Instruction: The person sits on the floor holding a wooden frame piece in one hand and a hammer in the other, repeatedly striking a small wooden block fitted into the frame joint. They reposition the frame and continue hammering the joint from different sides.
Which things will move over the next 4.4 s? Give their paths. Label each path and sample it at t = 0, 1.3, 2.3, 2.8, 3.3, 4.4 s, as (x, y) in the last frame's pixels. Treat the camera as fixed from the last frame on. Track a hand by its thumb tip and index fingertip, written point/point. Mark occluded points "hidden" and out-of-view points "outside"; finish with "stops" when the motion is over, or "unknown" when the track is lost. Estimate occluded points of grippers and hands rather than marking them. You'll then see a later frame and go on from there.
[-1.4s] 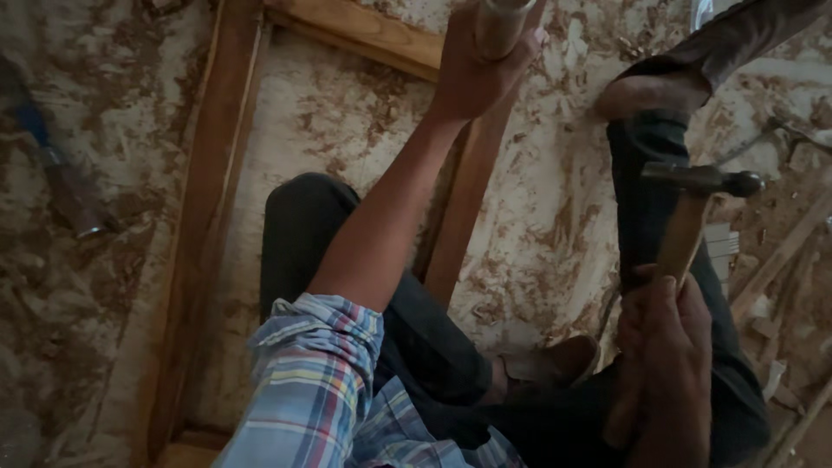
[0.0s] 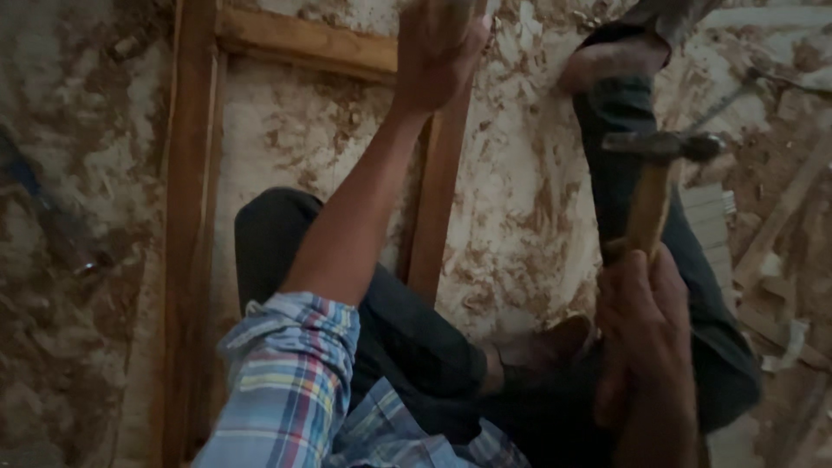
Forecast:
ball-peen hammer with wooden handle: (645, 221) hidden (659, 252) (656, 243) (650, 243) (497, 104)
chisel with light wooden metal-ringed handle: (445, 29) (466, 54) (341, 36) (396, 47) (410, 59) (412, 76)
left hand: (485, 27)/(478, 27) (496, 58)/(484, 47) (386, 43)/(383, 41) (429, 53)/(410, 71) (444, 54)/(431, 73) (454, 66)/(441, 67)
right hand: (635, 247)/(613, 246) (598, 144)/(581, 127) (638, 280)/(614, 280) (639, 271)/(615, 270) (631, 274)/(608, 272) (520, 182)/(543, 154)

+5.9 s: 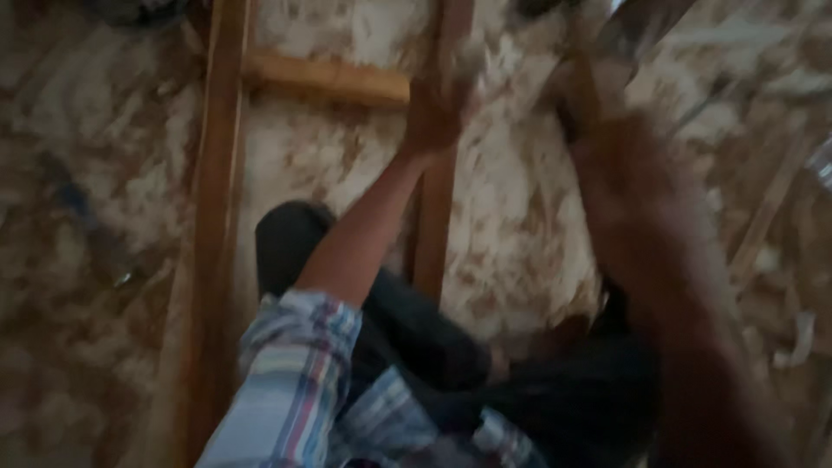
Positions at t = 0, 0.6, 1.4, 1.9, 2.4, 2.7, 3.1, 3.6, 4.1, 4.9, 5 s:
ball-peen hammer with wooden handle: (591, 85) (658, 206) (643, 207) (636, 208) (636, 208) (636, 208) (649, 103) (651, 124) (654, 142) (627, 182) (618, 171)
chisel with light wooden metal-ringed handle: (452, 83) (406, 101) (423, 85) (419, 87) (417, 88) (419, 89) (430, 88) (437, 112) (395, 87) (418, 86) (422, 84)
left hand: (467, 71)/(456, 71) (434, 100)/(421, 120) (454, 84)/(440, 97) (448, 90)/(433, 108) (446, 88)/(428, 107) (449, 91)/(430, 111) (464, 93)/(448, 102) (465, 112)/(461, 114) (429, 86)/(414, 102) (448, 86)/(439, 98) (452, 88)/(444, 94)
right hand: (585, 154)/(603, 131) (645, 227)/(632, 223) (636, 230)/(619, 225) (627, 231)/(610, 226) (626, 233)/(610, 228) (626, 235)/(611, 230) (647, 194)/(670, 176) (579, 146)/(593, 117) (636, 198)/(638, 196) (611, 221)/(607, 210) (605, 214)/(613, 207)

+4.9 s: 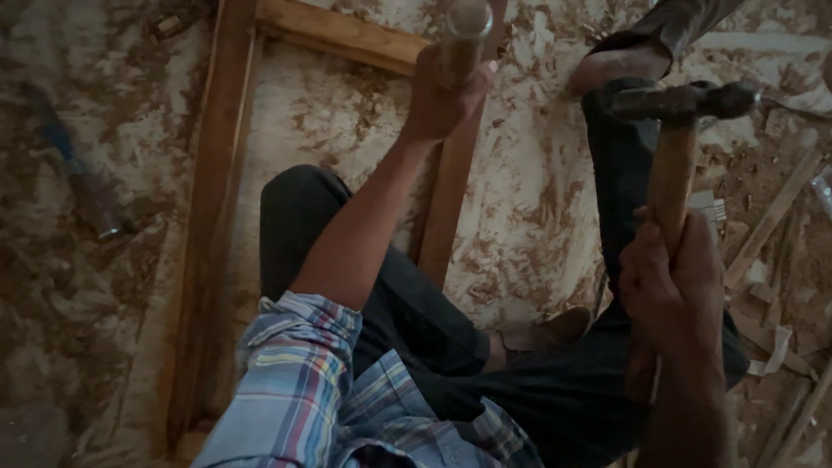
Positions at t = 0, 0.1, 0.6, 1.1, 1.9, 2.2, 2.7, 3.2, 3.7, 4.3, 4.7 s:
ball-peen hammer with wooden handle: (671, 189) (665, 176) (598, 52) (684, 77) (664, 56) (519, 56) (618, 73) (547, 76) (674, 118) (670, 133) (667, 128)
chisel with light wooden metal-ringed handle: (458, 62) (462, 61) (450, 57) (427, 65) (424, 56) (428, 63) (436, 67) (454, 87) (434, 72) stops
left hand: (489, 67)/(476, 78) (494, 69)/(483, 75) (485, 65)/(467, 80) (463, 71)/(441, 92) (459, 61)/(441, 87) (464, 69)/(451, 85) (472, 77)/(455, 89) (484, 86)/(475, 85) (470, 81)/(451, 100) stops
right hand: (649, 226)/(643, 215) (646, 218)/(652, 212) (584, 115)/(602, 61) (669, 142)/(673, 89) (628, 100)/(635, 57) (543, 130)/(545, 68) (538, 104)/(543, 16) (581, 169)/(592, 124) (648, 163)/(684, 141) (649, 194)/(677, 184) (643, 195)/(671, 189)

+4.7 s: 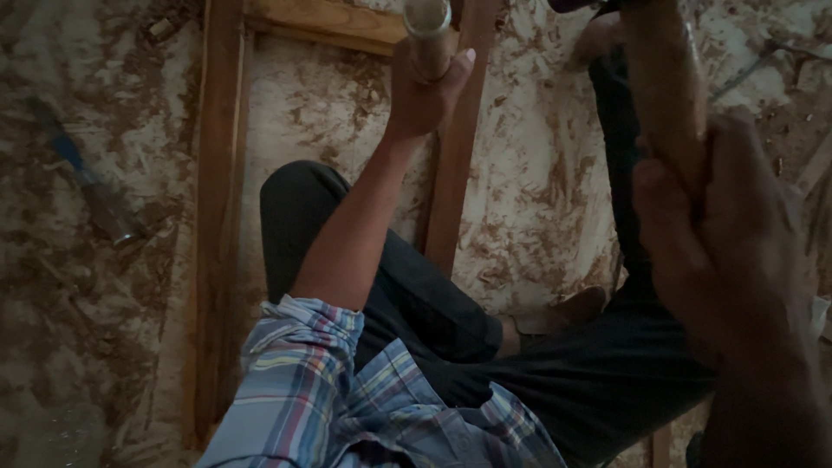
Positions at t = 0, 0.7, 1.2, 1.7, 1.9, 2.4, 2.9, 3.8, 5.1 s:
ball-peen hammer with wooden handle: (668, 97) (555, 23) (724, 51) (633, 193) (633, 201) (638, 199) (642, 207) (642, 204) (539, 120)
chisel with light wooden metal-ringed handle: (430, 55) (444, 63) (463, 81) (367, 38) (387, 65) (399, 68) (413, 72) (417, 70) (439, 90)
left hand: (466, 61)/(448, 83) (478, 62)/(464, 74) (495, 87)/(494, 82) (402, 36)/(395, 56) (427, 78)/(419, 92) (435, 75)/(418, 94) (447, 73)/(419, 97) (447, 69)/(421, 97) (474, 94)/(461, 111)
right hand: (644, 170)/(675, 161) (563, 131)/(583, 91) (596, 75)/(609, 22) (616, 232)/(605, 229) (627, 229)/(605, 231) (632, 227)/(610, 231) (635, 230)/(613, 232) (635, 230)/(612, 232) (550, 195)/(576, 180)

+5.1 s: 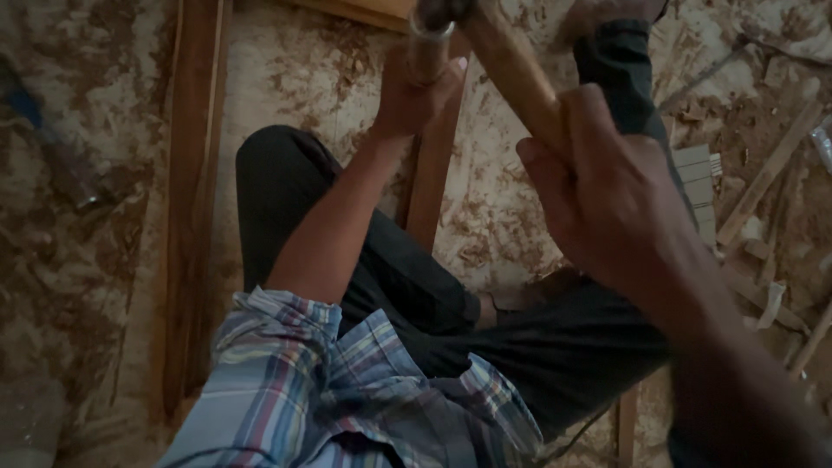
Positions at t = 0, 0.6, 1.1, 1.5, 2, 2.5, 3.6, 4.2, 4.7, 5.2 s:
ball-peen hammer with wooden handle: (520, 81) (627, 147) (618, 154) (620, 155) (619, 154) (619, 156) (614, 156) (601, 135) (559, 86) (738, 1)
chisel with light wooden metal-ringed handle: (426, 61) (399, 51) (396, 41) (388, 37) (396, 38) (409, 47) (404, 50) (426, 59) (440, 71) (454, 74)
left hand: (459, 67)/(446, 83) (432, 55)/(407, 76) (426, 47)/(410, 70) (416, 42)/(410, 59) (425, 42)/(411, 67) (436, 51)/(434, 54) (427, 62)/(427, 52) (461, 70)/(450, 81) (473, 81)/(468, 82) (479, 81)/(471, 90)
right hand: (528, 153)/(552, 139) (617, 180)/(597, 177) (610, 185)/(590, 183) (612, 182)/(590, 182) (612, 182)/(591, 182) (610, 183)/(591, 181) (606, 187)/(586, 186) (589, 188)/(589, 171) (582, 159)/(595, 137) (677, 133)/(697, 128)

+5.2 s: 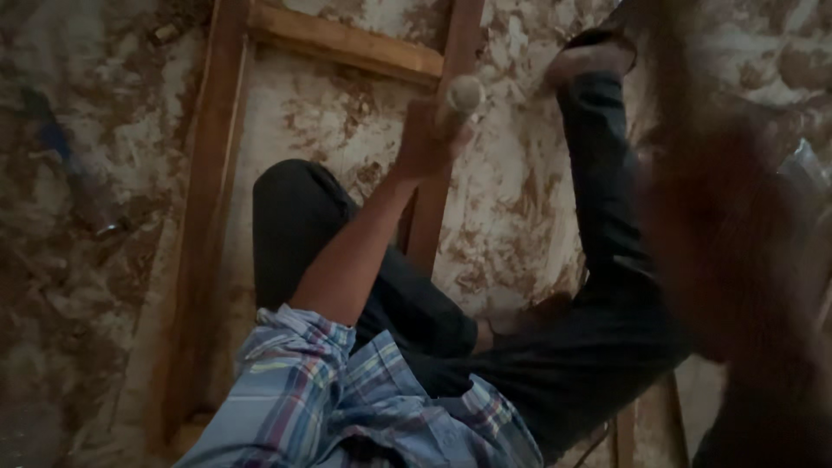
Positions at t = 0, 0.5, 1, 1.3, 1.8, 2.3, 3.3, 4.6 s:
ball-peen hammer with wooden handle: (676, 72) (676, 166) (658, 178) (658, 180) (658, 180) (656, 180) (498, 117) (545, 127)
chisel with light wooden metal-ringed handle: (452, 117) (415, 99) (420, 104) (417, 103) (414, 99) (412, 96) (427, 110) (453, 125)
left hand: (475, 124)/(468, 131) (444, 104)/(422, 121) (450, 110)/(432, 125) (446, 107)/(424, 126) (444, 101)/(421, 124) (441, 102)/(418, 122) (456, 107)/(444, 122) (469, 125)/(462, 131)
right hand: (639, 169)/(655, 165) (656, 218)/(639, 201) (643, 219)/(623, 209) (643, 220)/(625, 210) (645, 221)/(623, 213) (642, 225)/(623, 214) (532, 176)/(556, 174) (554, 177)/(574, 173)

